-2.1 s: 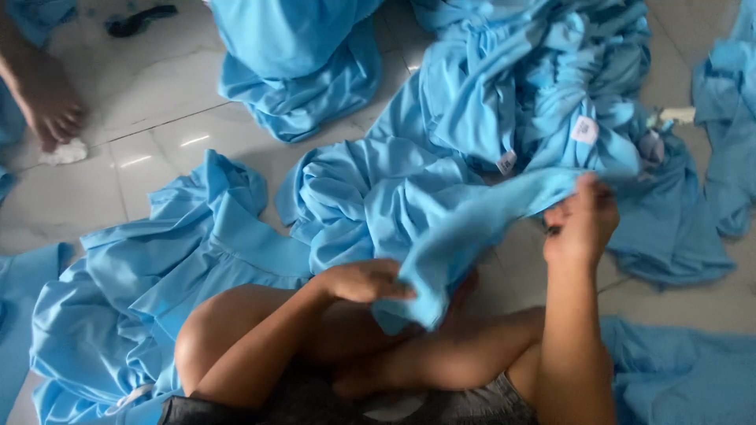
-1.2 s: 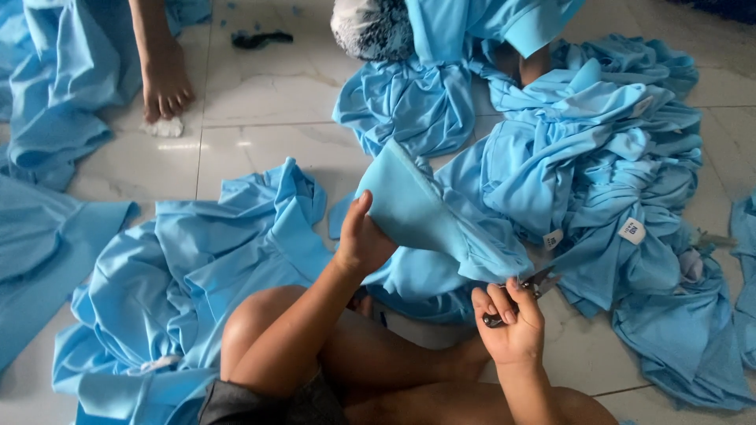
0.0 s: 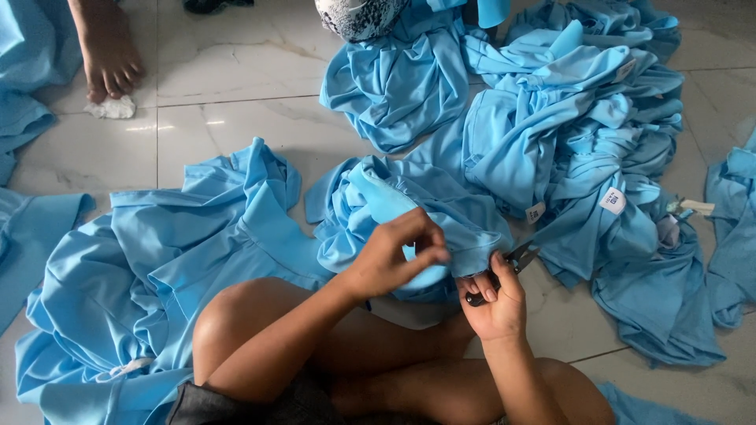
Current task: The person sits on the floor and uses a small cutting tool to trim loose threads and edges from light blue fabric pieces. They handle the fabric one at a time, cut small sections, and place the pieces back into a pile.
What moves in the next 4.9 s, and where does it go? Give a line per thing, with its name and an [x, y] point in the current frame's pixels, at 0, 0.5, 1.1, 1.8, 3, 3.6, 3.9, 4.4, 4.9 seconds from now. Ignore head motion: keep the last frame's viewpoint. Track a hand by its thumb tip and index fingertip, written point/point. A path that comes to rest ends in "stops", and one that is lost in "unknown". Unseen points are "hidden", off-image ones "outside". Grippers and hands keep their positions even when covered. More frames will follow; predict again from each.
small black thread snips: [502, 274] [507, 270] [480, 263] [477, 250] [510, 254] [464, 261] [474, 258] [490, 253] [470, 274]
left hand: [449, 259]/[444, 247] [410, 211]/[402, 212] [442, 242]/[408, 264] [432, 234]/[425, 232] [438, 252]/[436, 262] [449, 254]/[450, 257] [444, 250]/[446, 255] [436, 232]/[436, 239] [430, 237]/[420, 246]
right hand: [499, 253]/[497, 272] [494, 256]/[503, 269] [454, 257]/[474, 234] [453, 234]/[460, 242] [485, 239]/[494, 248] [457, 264]/[467, 280] [468, 261]/[473, 281] [472, 243]/[468, 259] [445, 261]/[460, 266]

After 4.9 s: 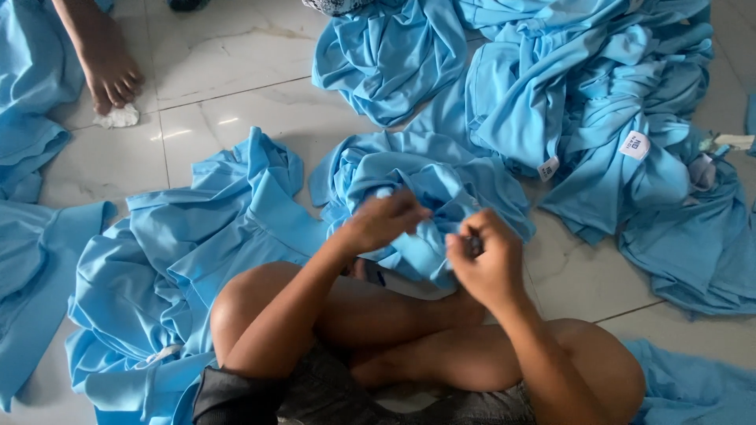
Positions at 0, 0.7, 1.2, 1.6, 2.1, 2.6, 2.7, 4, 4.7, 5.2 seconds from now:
small black thread snips: [474, 244] [460, 256] [487, 223] [494, 222] [498, 218] [509, 238] [526, 225] [481, 212] [466, 244] [461, 242]
left hand: [428, 211]/[421, 221] [416, 233]/[436, 208] [422, 234]/[441, 207] [435, 231]/[442, 206] [436, 223]/[437, 219] [442, 218]/[438, 190] [440, 217]/[438, 190] [442, 227]/[445, 208] [443, 244]/[458, 224] [433, 249]/[446, 214]
right hand: [446, 234]/[463, 237] [435, 253]/[438, 258] [465, 215]/[465, 218] [470, 216]/[469, 218] [474, 214]/[475, 213] [483, 221]/[478, 219] [505, 210]/[500, 210] [463, 208]/[456, 213] [446, 244]/[457, 246] [450, 236]/[447, 247]

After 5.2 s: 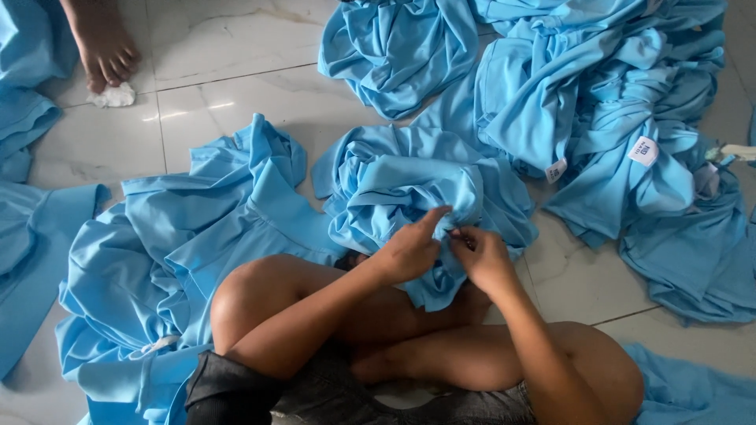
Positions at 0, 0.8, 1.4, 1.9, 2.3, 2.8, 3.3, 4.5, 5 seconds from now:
small black thread snips: [464, 238] [504, 219] [466, 229] [469, 229] [468, 229] [463, 227] [489, 222] [465, 223] [462, 225]
left hand: [436, 244]/[451, 209] [449, 222]/[450, 225] [447, 228]/[447, 229] [450, 236]/[449, 234] [450, 234]/[448, 234] [454, 242]/[455, 241] [448, 236]/[446, 237] [435, 211]/[443, 214] [436, 212]/[444, 219]
right hand: [454, 232]/[450, 243] [483, 224]/[478, 219] [454, 233]/[475, 233] [454, 233]/[474, 228] [456, 232]/[475, 233] [451, 231]/[471, 231] [468, 217]/[476, 222] [459, 226]/[460, 249] [452, 226]/[452, 248]

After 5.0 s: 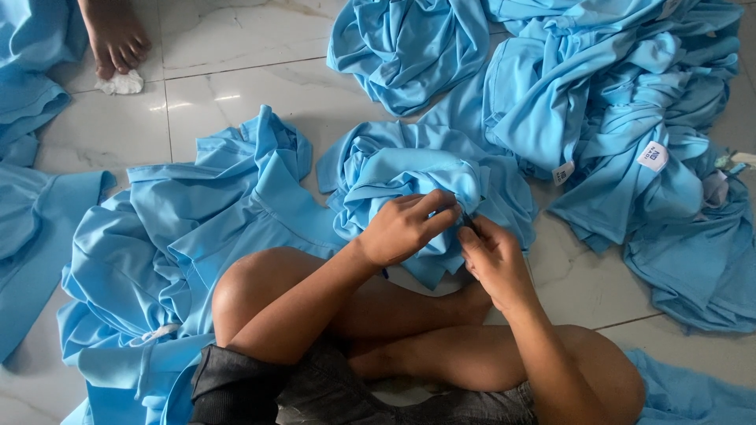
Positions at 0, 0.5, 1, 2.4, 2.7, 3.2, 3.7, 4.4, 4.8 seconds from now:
small black thread snips: [471, 226] [470, 227] [484, 218] [468, 218] [466, 218] [465, 218] [464, 219] [473, 223] [486, 225]
left hand: [447, 211]/[455, 219] [445, 208]/[449, 216] [450, 211]/[451, 220] [452, 232]/[449, 237] [451, 233]/[446, 239] [449, 231]/[445, 237] [449, 232]/[442, 238] [451, 242]/[445, 246] [450, 242]/[443, 244]
right hand: [461, 226]/[461, 248] [460, 232]/[461, 252] [484, 216]/[471, 232] [459, 221]/[474, 225] [460, 221]/[472, 229] [456, 223]/[470, 229] [456, 223]/[467, 232] [458, 222]/[472, 226] [472, 220]/[480, 224]

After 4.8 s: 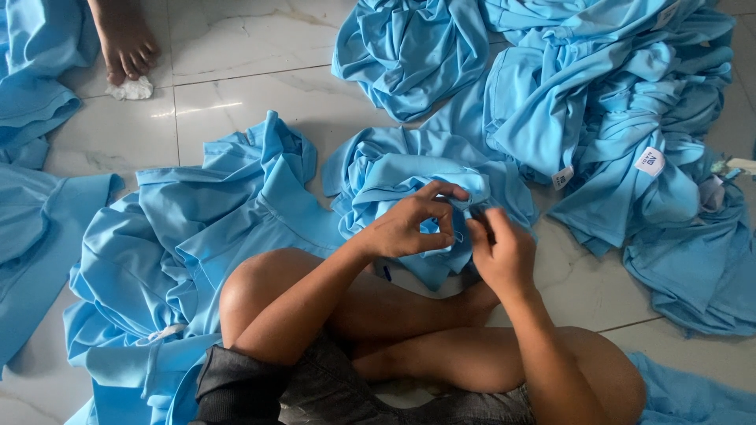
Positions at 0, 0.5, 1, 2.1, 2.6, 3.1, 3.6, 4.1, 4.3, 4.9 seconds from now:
light blue garment: [432, 207] [432, 213] [430, 217] stops
small black thread snips: [484, 227] [511, 226] [501, 229] [465, 240] [464, 240] [493, 232] [466, 238] [466, 241] [465, 239] [477, 232]
left hand: [450, 242]/[443, 244] [409, 171]/[413, 174] [457, 210]/[460, 216] [452, 209]/[445, 233] [451, 208]/[439, 234] [452, 206]/[442, 234] [447, 203]/[440, 232] [448, 202]/[441, 231] [448, 203]/[441, 233] [450, 208]/[445, 233]
right hand: [471, 222]/[479, 226] [488, 223]/[486, 227] [479, 229]/[473, 224] [455, 243]/[466, 253] [453, 243]/[464, 256] [478, 230]/[489, 242] [451, 239]/[463, 248] [450, 242]/[460, 248] [453, 241]/[463, 249] [458, 229]/[467, 243]

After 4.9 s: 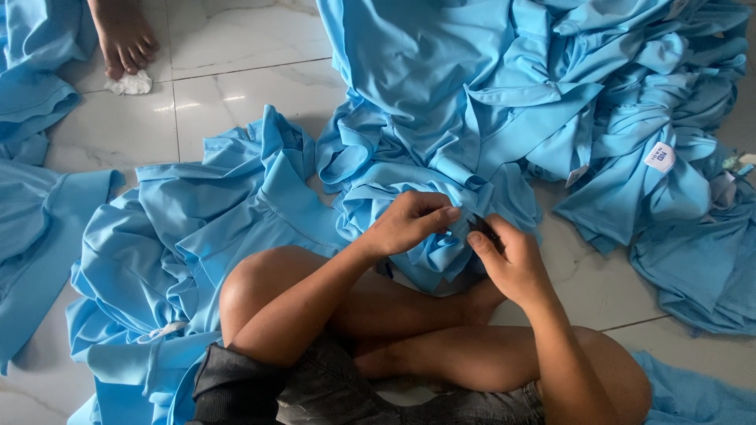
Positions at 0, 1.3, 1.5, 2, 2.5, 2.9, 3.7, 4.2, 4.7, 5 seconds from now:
light blue garment: [435, 221] [437, 215] [438, 219] [441, 216] [454, 240] [489, 233] [469, 207] [426, 216] [427, 210] [425, 217]
small black thread snips: [486, 231] [537, 217] [531, 220] [476, 240] [525, 257] [592, 245] [564, 251] [442, 270] [468, 301] [450, 266]
left hand: [458, 207]/[453, 232] [392, 195]/[372, 169] [407, 185]/[381, 166] [430, 177]/[421, 179] [490, 292]/[497, 294] [508, 329]/[506, 250] [455, 222]/[452, 230] [385, 150]/[373, 161] [376, 149]/[387, 119] [372, 146]/[388, 153]
right hand: [466, 228]/[475, 242] [506, 213]/[528, 230] [500, 218]/[523, 231] [460, 242]/[468, 218] [548, 221]/[526, 186] [645, 217]/[630, 190] [615, 218]/[588, 213] [423, 274]/[424, 263] [455, 252]/[467, 262] [435, 268]/[447, 253]

